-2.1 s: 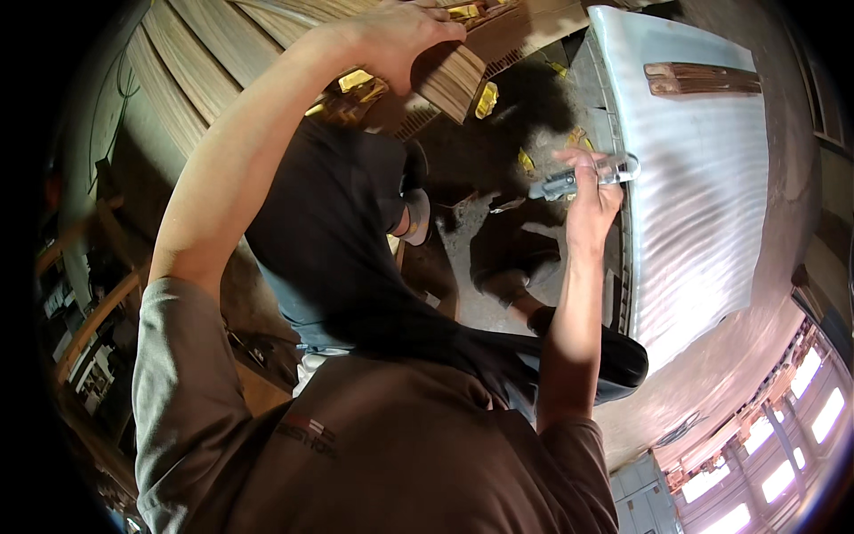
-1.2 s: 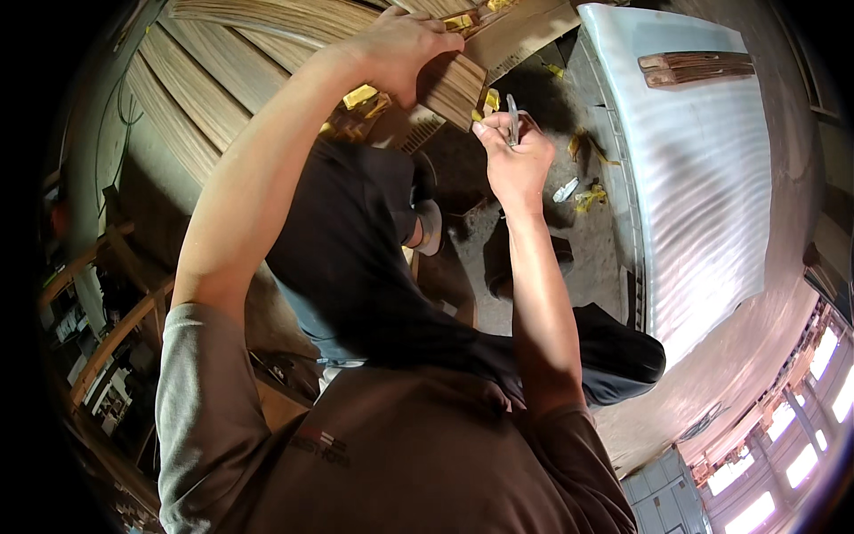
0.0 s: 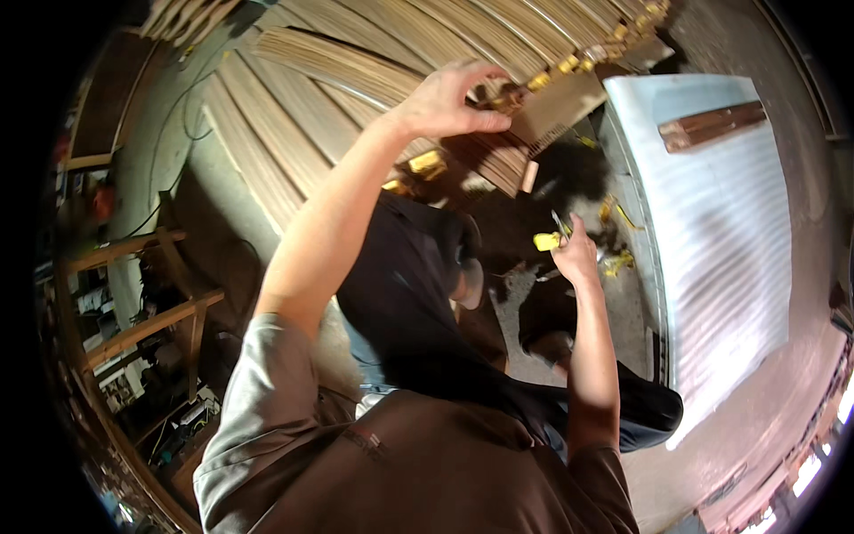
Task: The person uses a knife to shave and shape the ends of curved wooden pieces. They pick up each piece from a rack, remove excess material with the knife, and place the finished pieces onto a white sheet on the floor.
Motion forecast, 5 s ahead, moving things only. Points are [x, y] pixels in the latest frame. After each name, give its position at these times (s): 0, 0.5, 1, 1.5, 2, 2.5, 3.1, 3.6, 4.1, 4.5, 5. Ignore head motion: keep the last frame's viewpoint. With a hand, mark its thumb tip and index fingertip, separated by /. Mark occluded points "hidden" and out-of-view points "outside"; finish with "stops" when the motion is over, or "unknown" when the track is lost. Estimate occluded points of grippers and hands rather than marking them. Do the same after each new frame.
metal utility knife: [562, 227] [558, 173] [533, 242] [565, 214] [694, 238] [721, 171] [718, 163] [643, 236] [659, 295] [643, 293] [636, 299]
curved wooden slat: [387, 91] [379, 89] [330, 125] outside [746, 165] [732, 156] [721, 144] stops
curved wooden slat: hidden hidden hidden hidden hidden hidden hidden [262, 198] [262, 198] [254, 199] [232, 210]
yellow tape strip: hidden hidden hidden hidden hidden hidden hidden hidden [349, 252] [341, 257] [304, 257]
left hand: [501, 122]/[503, 72] [363, 95]/[361, 110] [348, 87]/[355, 92] [637, 126]/[598, 75] [648, 194]/[652, 156] [552, 212]/[579, 173] [558, 231]/[586, 197] [621, 183]/[622, 136] [318, 253]/[316, 256] [329, 241]/[333, 242] [271, 235]/[284, 225]
right hand: [556, 240]/[568, 230] [530, 172]/[529, 174] [507, 245]/[517, 227] [528, 240]/[597, 185] [678, 217]/[686, 213] [709, 157]/[708, 171] [717, 154]/[710, 164] [630, 242]/[634, 251] [649, 285]/[648, 290] [633, 285]/[633, 288] [628, 284]/[630, 290]

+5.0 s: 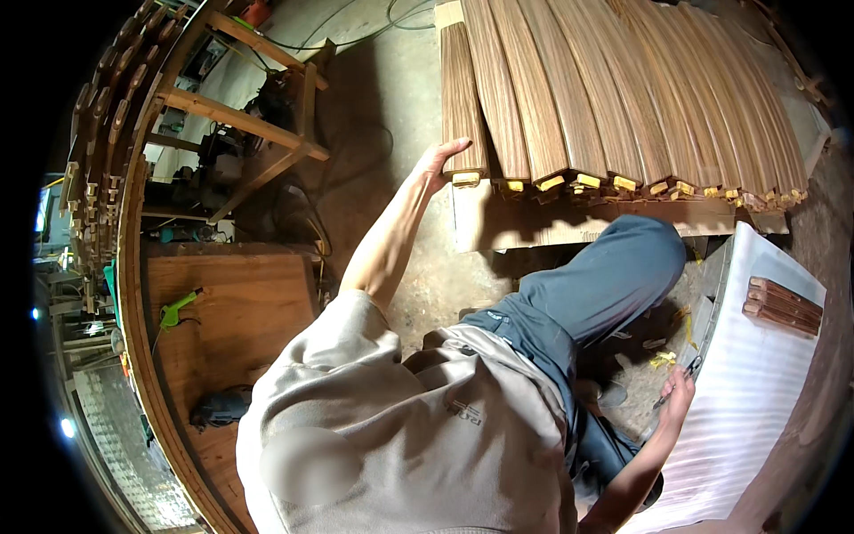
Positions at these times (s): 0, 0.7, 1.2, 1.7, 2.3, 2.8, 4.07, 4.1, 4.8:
metal utility knife: [678, 382] [719, 299] [671, 268] [653, 263] [665, 253] [698, 275] [695, 254] [695, 253] [663, 264]
curved wooden slat: [460, 93] [665, 85] [675, 145] [662, 157] [662, 150] [644, 161] [657, 139] [656, 137] [663, 138]
yellow tape strip: [466, 178] [665, 194] [666, 227] [651, 233] [667, 230] [649, 242] [673, 224] stops
left hand: [463, 138]/[469, 142] [681, 136]/[671, 130] [683, 184]/[676, 184] [663, 181]/[658, 182] [669, 149]/[674, 163] [654, 181]/[648, 191] [669, 159]/[677, 172] [668, 159]/[676, 172] [673, 156]/[671, 168]
right hand: [679, 366]/[677, 372] [704, 278]/[698, 276] [669, 239]/[668, 240] [653, 240]/[652, 243] [681, 243]/[682, 232] [700, 256]/[694, 255] [672, 227]/[671, 230] [671, 227]/[671, 229] [662, 264]/[664, 260]

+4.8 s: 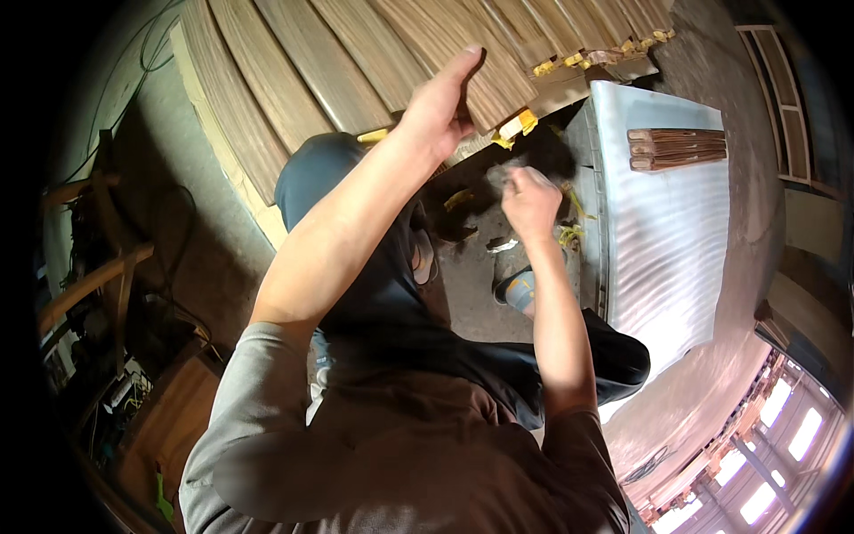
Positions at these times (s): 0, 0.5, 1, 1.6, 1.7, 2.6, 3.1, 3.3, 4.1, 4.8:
metal utility knife: [514, 179] [523, 165] [615, 143] [537, 209] [543, 199] [538, 114] [604, 255] [644, 264] [653, 247] [514, 181]
curved wooden slat: [447, 43] [434, 45] [447, 48] [399, 18] [400, 13] [409, 16] [455, 19] outside [522, 92] [357, 66]
yellow tape strip: [515, 128] [496, 134] [552, 120] [519, 210] [521, 206] hidden hidden hidden hidden hidden
yellow tape strip: hidden hidden hidden hidden hidden hidden hidden hidden [632, 193] [494, 150]
left hand: [473, 57]/[479, 68] [467, 53]/[479, 63] [481, 64]/[488, 78] [474, 91]/[462, 90] [472, 87]/[460, 87] [453, 59]/[460, 66] outside [708, 37]/outside [465, 66]/[524, 55] [414, 129]/[475, 87]
right hand: [513, 179]/[513, 175] [484, 154]/[495, 160] [578, 126]/[580, 116] [531, 213]/[524, 214] [535, 199]/[531, 206] [502, 96]/[503, 97] [576, 256]/[588, 233] [628, 246]/[629, 241] [641, 220]/[643, 186] [484, 161]/[492, 151]

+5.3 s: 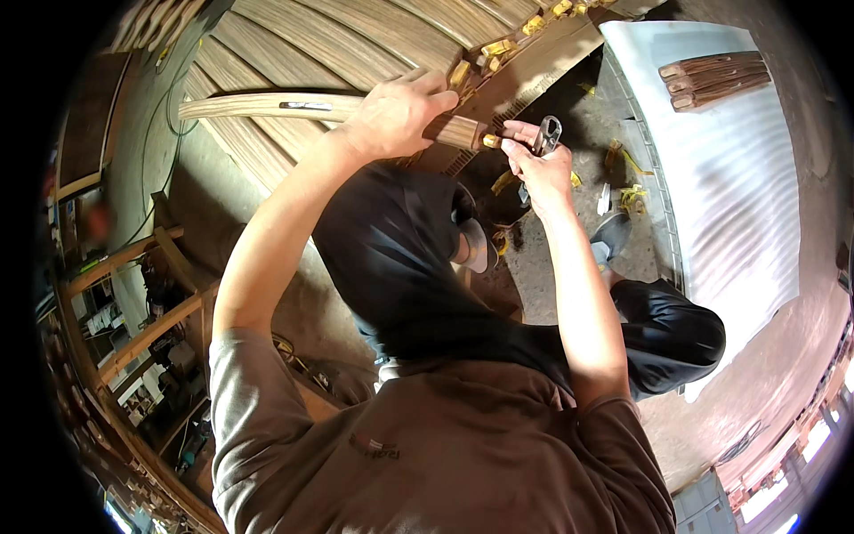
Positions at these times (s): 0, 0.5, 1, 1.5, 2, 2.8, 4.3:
metal utility knife: [540, 152] [530, 145] [536, 147] [542, 142] [540, 123] [531, 131] [559, 145]
curved wooden slat: [334, 108] [324, 102] [327, 102] [324, 99] [323, 95] [340, 88] [330, 98]
yellow tape strip: [491, 140] [495, 136] [495, 133] [496, 132] [497, 123] [495, 129] [489, 114]
left hand: [426, 135]/[446, 98] [426, 130]/[445, 105] [421, 127]/[442, 100] [427, 126]/[439, 103] [433, 125]/[436, 86] [426, 135]/[448, 75] [434, 107]/[447, 87]
right hand: [503, 139]/[504, 128] [511, 136]/[509, 129] [501, 142]/[510, 134] [507, 139]/[513, 137] [510, 128]/[512, 126] [503, 132]/[503, 137] [563, 132]/[559, 130]

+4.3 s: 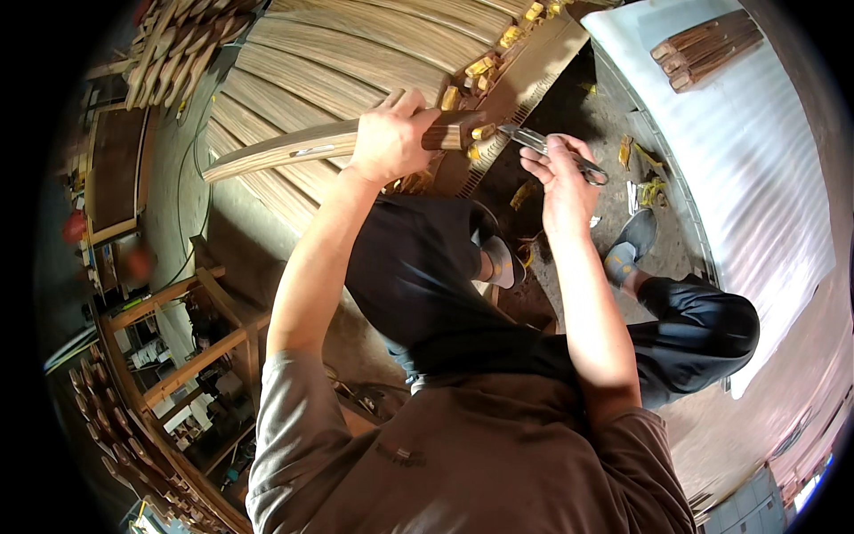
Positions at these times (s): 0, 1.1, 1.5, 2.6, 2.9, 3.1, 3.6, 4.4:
metal utility knife: [552, 151] [505, 140] [506, 140] [538, 136] [535, 136] [574, 154] [530, 121] [525, 118]
left hand: [430, 135]/[437, 115] [432, 133]/[436, 111] [431, 136]/[437, 108] [436, 146]/[450, 86] stops
right hand: [554, 137]/[551, 136] [503, 133]/[492, 118] [498, 132]/[500, 124] [523, 135]/[521, 120] [513, 132]/[511, 120] [557, 144]/[557, 146] [491, 129]/[497, 128] [499, 127]/[502, 130]

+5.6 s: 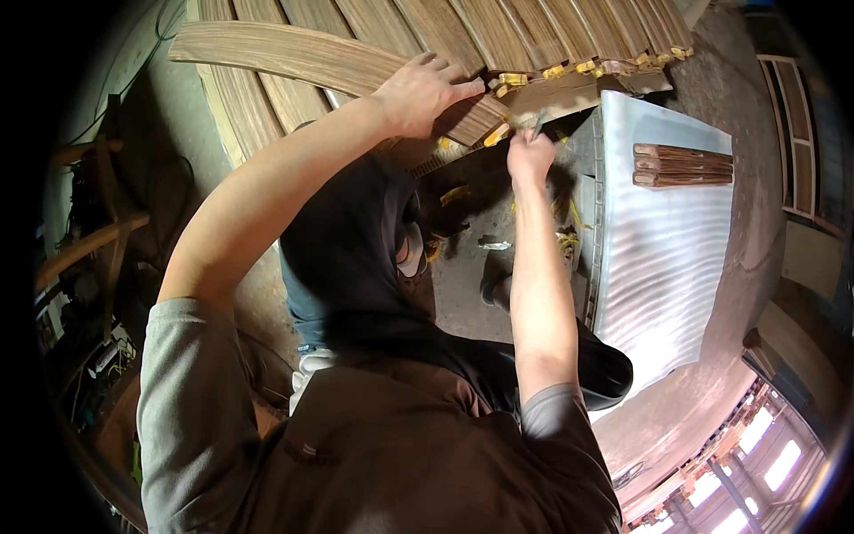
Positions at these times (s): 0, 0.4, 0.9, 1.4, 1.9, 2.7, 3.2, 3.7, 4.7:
metal utility knife: [534, 129] [520, 143] [483, 179] [566, 173] [598, 153] [525, 148] [511, 160] [523, 152] [531, 130]
yellow tape strip: [498, 133] [489, 135] [476, 146] [543, 149] [579, 126] hidden hidden hidden hidden
left hand: [423, 116]/[482, 82] [422, 121]/[477, 83] [425, 116]/[477, 81] [426, 114]/[483, 77] [426, 113]/[486, 74] [424, 111]/[482, 77] [424, 117]/[484, 78] [422, 112]/[482, 78] [433, 108]/[453, 77]
right hand: [516, 135]/[517, 141] [501, 121]/[503, 125] [465, 168]/[466, 166] [538, 153]/[540, 146] [588, 128]/[589, 127] [500, 126]/[500, 135] [489, 159]/[493, 159] [492, 140]/[495, 145] [509, 118]/[508, 113]

